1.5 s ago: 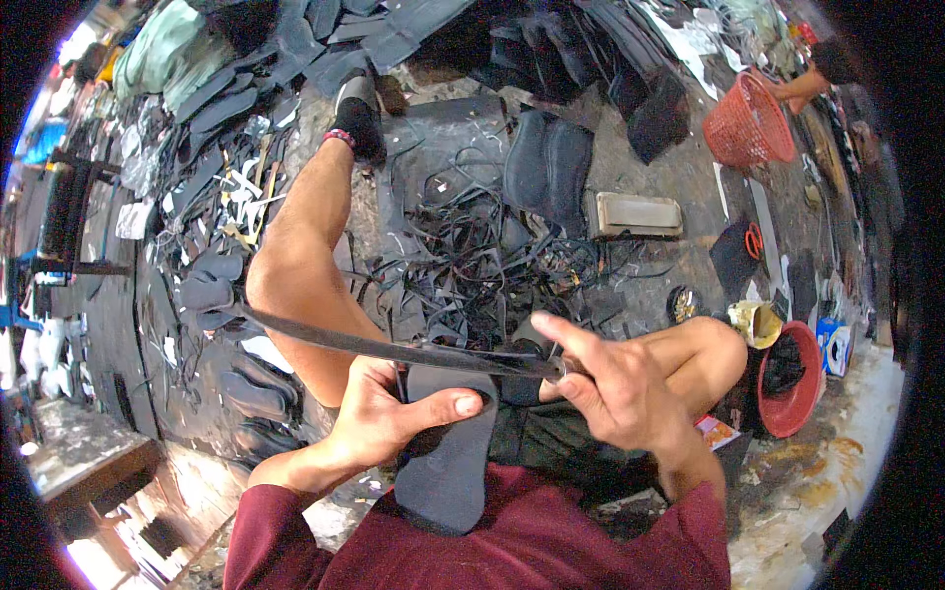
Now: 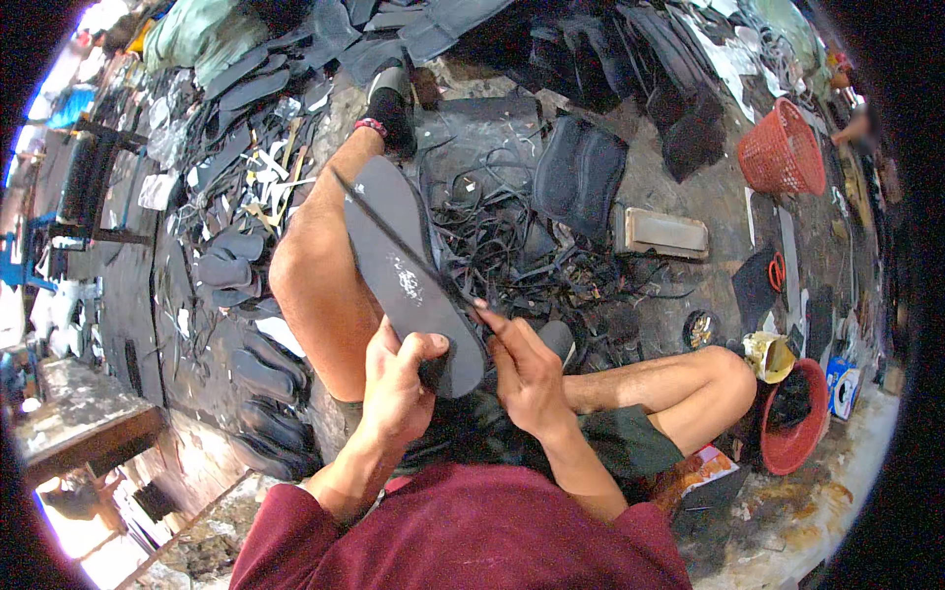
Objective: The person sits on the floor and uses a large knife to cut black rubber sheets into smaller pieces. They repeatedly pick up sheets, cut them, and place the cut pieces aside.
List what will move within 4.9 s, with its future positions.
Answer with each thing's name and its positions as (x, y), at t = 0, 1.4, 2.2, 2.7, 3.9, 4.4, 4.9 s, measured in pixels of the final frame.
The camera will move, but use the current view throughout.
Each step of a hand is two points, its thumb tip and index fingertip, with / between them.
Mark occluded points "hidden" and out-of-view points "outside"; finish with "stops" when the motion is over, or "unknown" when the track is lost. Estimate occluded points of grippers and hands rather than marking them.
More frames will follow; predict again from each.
large curved knife with wooden handle: (421, 260) (654, 184) (667, 206) (678, 227) (588, 350) (513, 361) (449, 268)
black rubber sole with white scuff: (411, 277) (189, 228) (216, 260) stops
black rubber sheet with two soles: (579, 177) (579, 177) (593, 168) (486, 181) (425, 210) (439, 252) (450, 245)
left hand: (431, 338)/(431, 304) (227, 275)/(232, 271) (281, 294)/(268, 278) (554, 271)/(501, 222) (365, 235)/(358, 216) (377, 266)/(365, 246) (394, 270)/(378, 246)
right hand: (494, 344)/(482, 305) (629, 211)/(626, 202) (592, 186)/(634, 178) (597, 273)/(603, 279) (603, 441)/(609, 402) (567, 434)/(567, 404) (490, 341)/(486, 313)

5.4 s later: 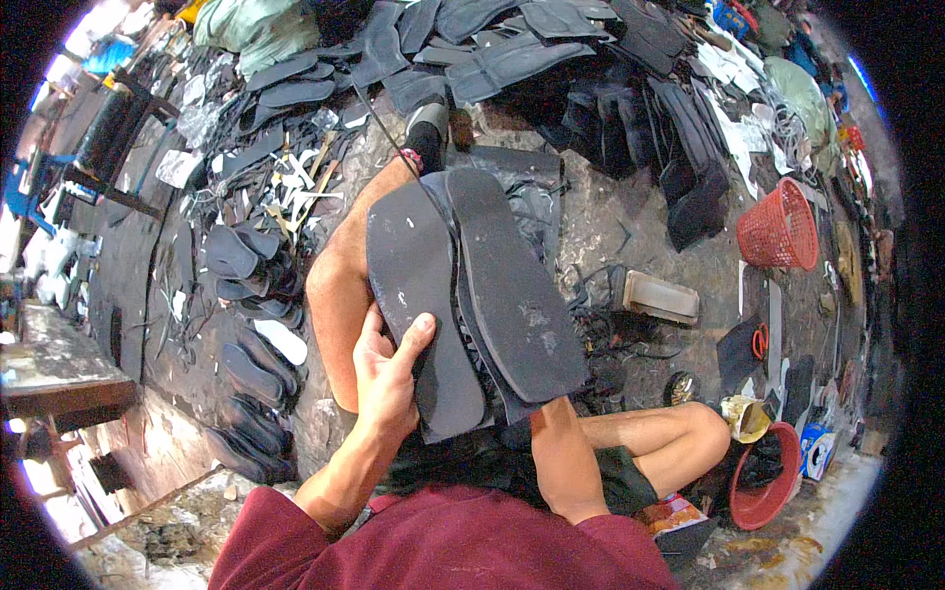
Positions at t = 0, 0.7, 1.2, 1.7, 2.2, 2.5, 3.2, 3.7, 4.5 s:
large curved knife with wooden handle: (431, 199) (415, 374) (360, 359) (468, 256) (516, 348) (508, 369) (406, 193) (452, 407) (451, 347)
black rubber sheet with two soles: (470, 302) (447, 413) (488, 365) hidden hidden hidden hidden hidden hidden
black rubber sole: hidden hidden hidden (421, 397) (448, 273) (450, 301) (433, 325) (387, 413) (433, 416)
left hand: (431, 317)/(406, 284) (381, 369)/(389, 356) (418, 399)/(419, 376) (365, 380)/(425, 360) (463, 288)/(446, 260) (454, 322)/(447, 298) (456, 388)/(424, 326) (378, 344)/(397, 334) (394, 380)/(444, 380)
right hand: (485, 329)/(494, 290) (508, 445)/(515, 409) (505, 346)/(483, 302) (570, 364)/(545, 327) (549, 439)/(559, 401) (544, 440)/(548, 406) (457, 277)/(453, 249) (499, 449)/(499, 419) (519, 347)/(482, 337)

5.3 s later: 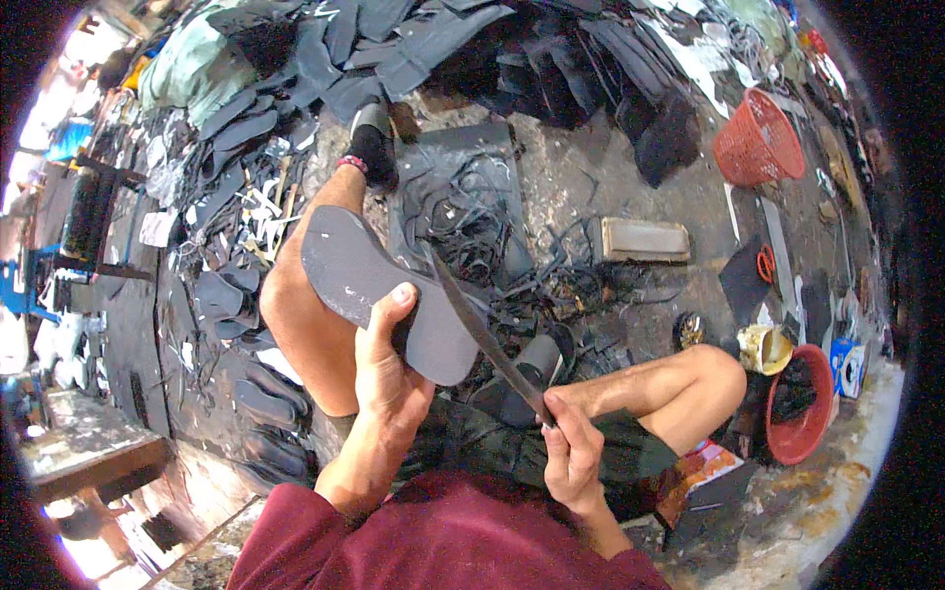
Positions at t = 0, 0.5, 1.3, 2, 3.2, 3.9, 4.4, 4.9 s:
large curved knife with wooden handle: (492, 347) (379, 328) (577, 180) (589, 224) (397, 229) (450, 372) (327, 329) (547, 191)
black rubber sole: (387, 295) (384, 324) (189, 272) (215, 297) stops
black rubber sole with white scuff: (431, 294) (431, 294) (431, 294) (468, 271) (410, 331) (378, 417) (375, 414) (384, 232)
left hand: (398, 290)/(415, 279) (419, 364)/(413, 337) (221, 315)/(217, 304) (310, 346)/(296, 335) (397, 344)/(388, 315) (347, 342)/(367, 326) (382, 357)/(393, 344) (397, 271)/(387, 244)
right hand: (547, 426)/(546, 395) (487, 390)/(473, 350) (535, 241)/(538, 230) (526, 291)/(551, 281) (439, 297)/(431, 258) (503, 401)/(494, 372) (436, 321)/(400, 295) (534, 343)/(519, 287)

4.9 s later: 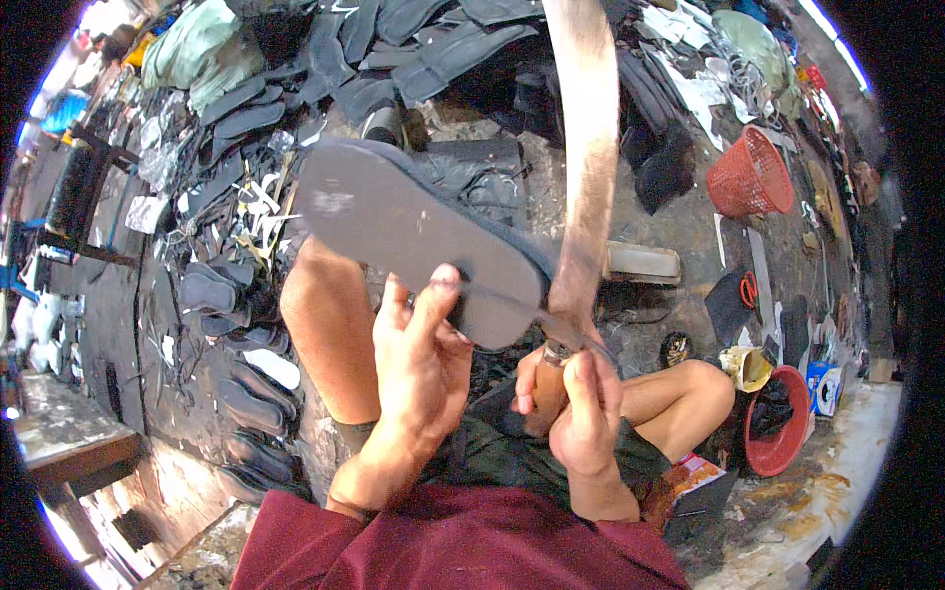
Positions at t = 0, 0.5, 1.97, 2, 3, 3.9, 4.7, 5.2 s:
large curved knife with wooden handle: (586, 221) (526, 350) (420, 428) (420, 429) (515, 357) (375, 297) (654, 195) (788, 276)
black rubber sole with white scuff: (421, 243) (448, 292) (423, 443) (427, 443) (419, 290) (407, 319) (548, 291) (190, 282)
left hand: (443, 285)/(422, 256) (451, 307)/(448, 287) (415, 420)/(416, 406) (423, 423)/(423, 408) (431, 306)/(430, 295) (446, 398)/(428, 358) (475, 395)/(478, 360) (215, 297)/(212, 305)
right hand: (568, 360)/(550, 307) (570, 430)/(571, 403) (549, 428)/(534, 395) (550, 424)/(533, 387) (575, 428)/(573, 400) (473, 351)/(458, 317) (589, 252)/(588, 241) (752, 296)/(746, 275)

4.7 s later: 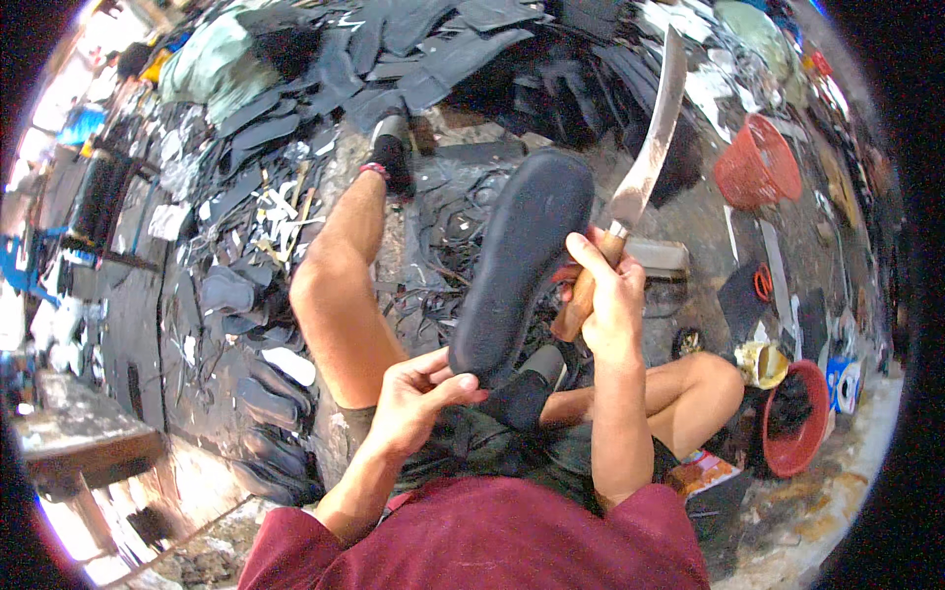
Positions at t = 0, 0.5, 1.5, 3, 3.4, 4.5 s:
large curved knife with wooden handle: (638, 177) (791, 254) (659, 320) (515, 383) (455, 325) (356, 291)
black rubber sole with white scuff: (521, 265) (221, 276) hidden (265, 241) stops
black rubber sheet with two soles: (461, 65) (461, 65) (471, 54) (411, 259) (429, 273) (442, 358)
left hand: (467, 376)/(472, 344) (235, 295)/(233, 303) (439, 104)/(443, 75) (404, 293)/(384, 279) (420, 325)/(390, 299) (362, 302)/(384, 296)
right hand: (575, 236)/(577, 227) (753, 278)/(748, 257) (646, 362)/(647, 366) (572, 453)/(566, 429) (515, 397)/(512, 374) (477, 394)/(471, 357)

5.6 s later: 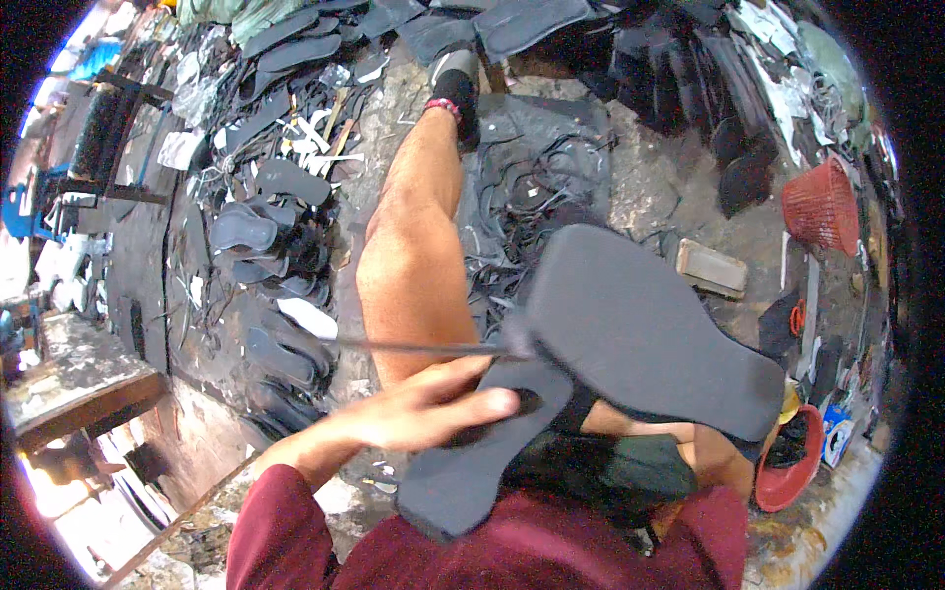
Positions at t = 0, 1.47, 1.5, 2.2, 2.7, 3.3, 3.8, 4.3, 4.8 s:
large curved knife with wooden handle: (443, 350) (534, 334) (531, 334) (450, 324) (455, 363) (636, 197) (702, 320) (782, 257) (642, 314)
black square-toed rubber sole: hidden (456, 310) (457, 308) (458, 408) (463, 436) (423, 367) (494, 343) (624, 332) (235, 314)
left hand: (499, 400)/(519, 356) (463, 342)/(486, 343) (463, 345)/(483, 342) (421, 367)/(423, 322) (481, 398)/(483, 371) (374, 328)/(372, 303) (545, 372)/(532, 330) (554, 444)/(566, 391) (281, 380)/(267, 364)
right hand: (592, 376)/(562, 334) (581, 402)/(581, 372) (588, 395)/(587, 365) (553, 398)/(543, 364) (582, 394)/(562, 352) (667, 286)/(638, 263) (664, 411)/(650, 369) (680, 301)/(688, 264) (596, 346)/(605, 335)

